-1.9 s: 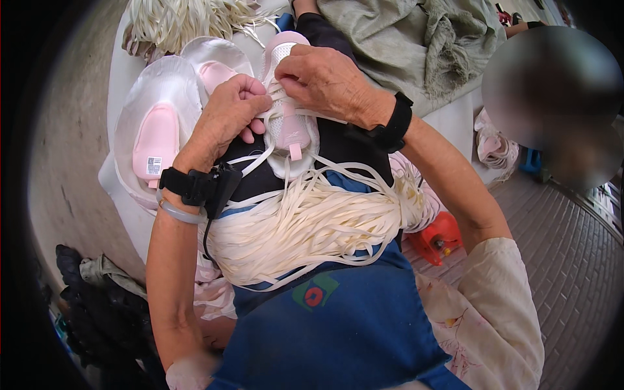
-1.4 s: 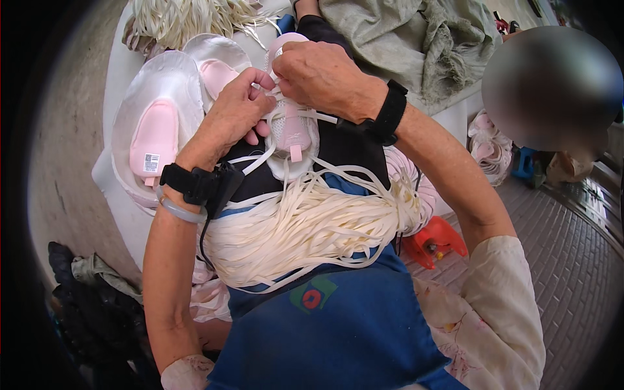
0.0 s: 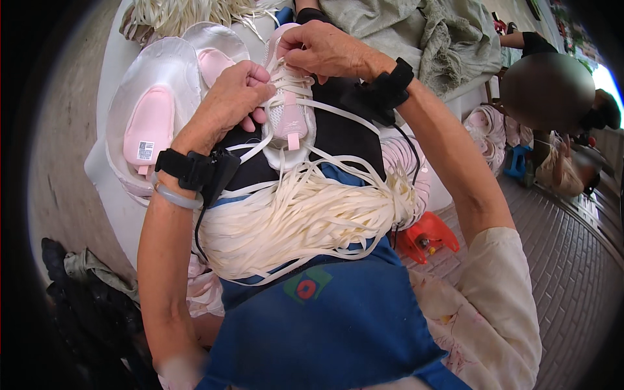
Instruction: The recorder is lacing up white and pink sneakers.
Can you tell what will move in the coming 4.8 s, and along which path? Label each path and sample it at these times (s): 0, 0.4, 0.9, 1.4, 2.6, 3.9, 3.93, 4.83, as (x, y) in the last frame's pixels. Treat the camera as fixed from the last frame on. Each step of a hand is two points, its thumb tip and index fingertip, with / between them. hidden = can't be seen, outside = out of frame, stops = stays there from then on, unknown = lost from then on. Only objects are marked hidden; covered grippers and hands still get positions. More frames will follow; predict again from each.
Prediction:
flat white shoelace: (289, 88) (285, 96) (285, 87) (284, 83) (277, 85) stops
left hand: (274, 88)/(268, 84) (273, 87)/(267, 84) (272, 87)/(267, 83) (271, 86)/(264, 82) (268, 65)/(258, 73) (265, 71)/(262, 69) (266, 71)/(264, 68) (272, 73)/(270, 71)
right hand: (282, 56)/(284, 61) (270, 65)/(276, 60) (282, 63)/(283, 58) (276, 49)/(278, 51) (297, 84)/(304, 82) (294, 75)/(295, 70) stops

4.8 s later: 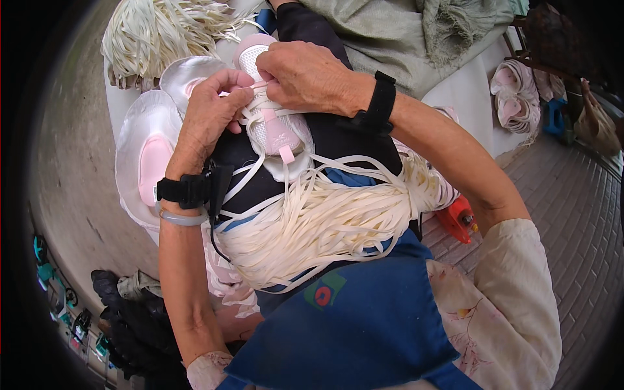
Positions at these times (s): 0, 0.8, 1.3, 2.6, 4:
left hand: (252, 89)/(252, 87) (251, 85)/(251, 87) (254, 101)/(249, 101) (246, 92)/(241, 97) (244, 100)/(237, 107)
right hand: (272, 85)/(273, 74) (288, 74)/(287, 65) (299, 72)/(302, 66) (289, 87)/(290, 71) (291, 91)/(295, 90)

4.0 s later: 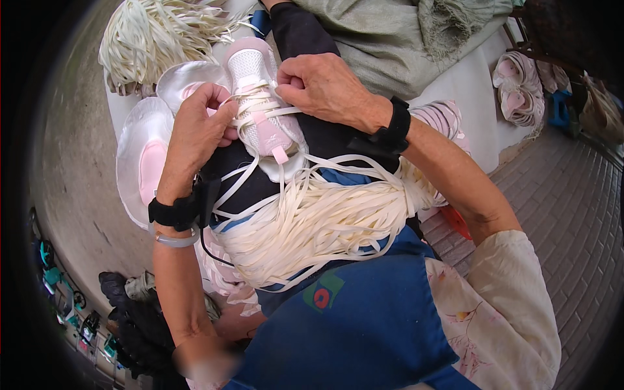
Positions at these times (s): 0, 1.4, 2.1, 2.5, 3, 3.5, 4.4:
left hand: (239, 99)/(233, 106) (233, 95)/(234, 104) (225, 103)/(225, 100) (234, 111)/(232, 103) (235, 117)/(235, 107) (237, 111)/(235, 109) (237, 149)/(232, 145)
right hand: (285, 88)/(290, 86) (279, 102)/(275, 91) (271, 115)/(272, 106) (272, 98)/(277, 98) (259, 105)/(276, 101) (281, 106)/(293, 107) (298, 91)/(303, 97)

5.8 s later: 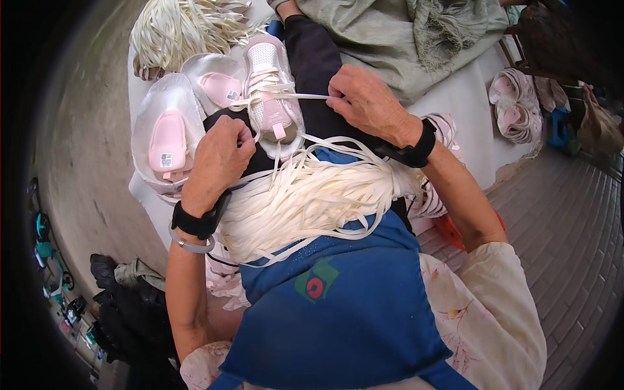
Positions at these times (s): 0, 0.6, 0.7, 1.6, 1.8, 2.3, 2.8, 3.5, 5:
left hand: (249, 140)/(241, 137) (230, 137)/(222, 149) (205, 131)/(202, 153) (81, 209)/(95, 229) (77, 209)/(88, 223) (194, 113)/(205, 106) (238, 101)/(232, 100) (247, 100)/(243, 115) (223, 97)/(219, 112)
right hand: (332, 99)/(338, 95) (359, 64)/(349, 73) (365, 64)/(354, 71) (383, 125)/(373, 126) (402, 125)/(391, 126) (395, 127)/(390, 130) (392, 122)/(390, 125) (385, 123)/(387, 127) (319, 109)/(321, 107)

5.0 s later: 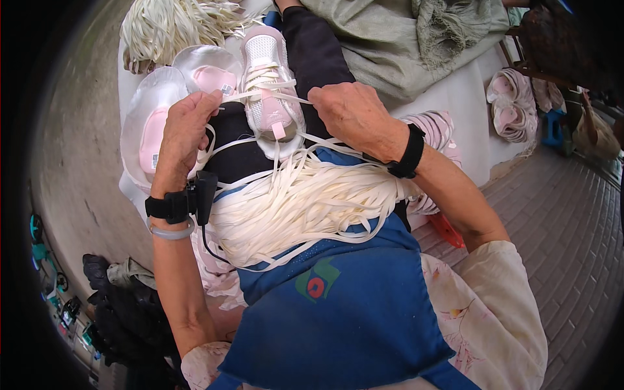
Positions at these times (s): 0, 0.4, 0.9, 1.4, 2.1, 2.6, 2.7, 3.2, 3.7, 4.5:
flat white shoelace: (267, 88) (267, 88) (268, 89) (267, 88) (266, 88) (266, 94) (260, 99) (226, 313) (249, 343) (264, 86)
left hand: (219, 92)/(215, 109) (190, 108)/(187, 127) (174, 133)/(167, 151) (196, 105)/(189, 98) (216, 93)/(219, 90) (50, 271)/(45, 249) (54, 279)/(48, 257) unknown
right hand: (321, 107)/(323, 105) (343, 101)/(351, 102) (350, 94)/(353, 91) (331, 82)/(330, 69) (330, 94)/(334, 102) (380, 59)/(354, 80) (404, 58)/(367, 78) unknown

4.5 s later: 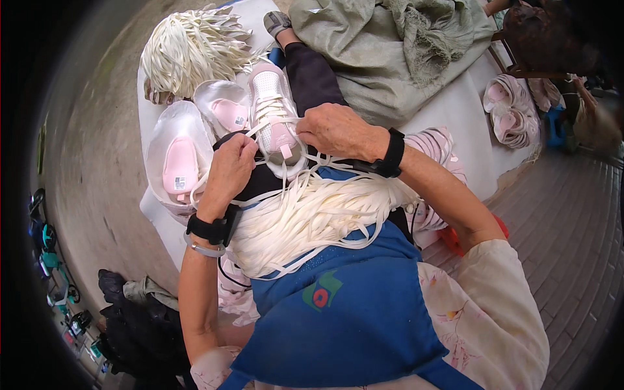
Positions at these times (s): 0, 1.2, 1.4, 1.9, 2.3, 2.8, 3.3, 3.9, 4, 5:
left hand: (254, 143)/(253, 150) (250, 124)/(249, 124) (259, 109)/(256, 107) (263, 107)/(255, 106) (246, 111)/(242, 115) (262, 106)/(256, 103) (249, 114)/(245, 114) (267, 107)/(263, 109) (267, 106)/(263, 106) (271, 110)/(263, 112)
right hand: (308, 136)/(311, 134) (300, 107)/(300, 104) (291, 114)/(295, 107) (290, 109)/(293, 105) (291, 110)/(293, 108) (289, 111)/(291, 108) (285, 115)/(288, 106) (289, 117)/(299, 112) stops

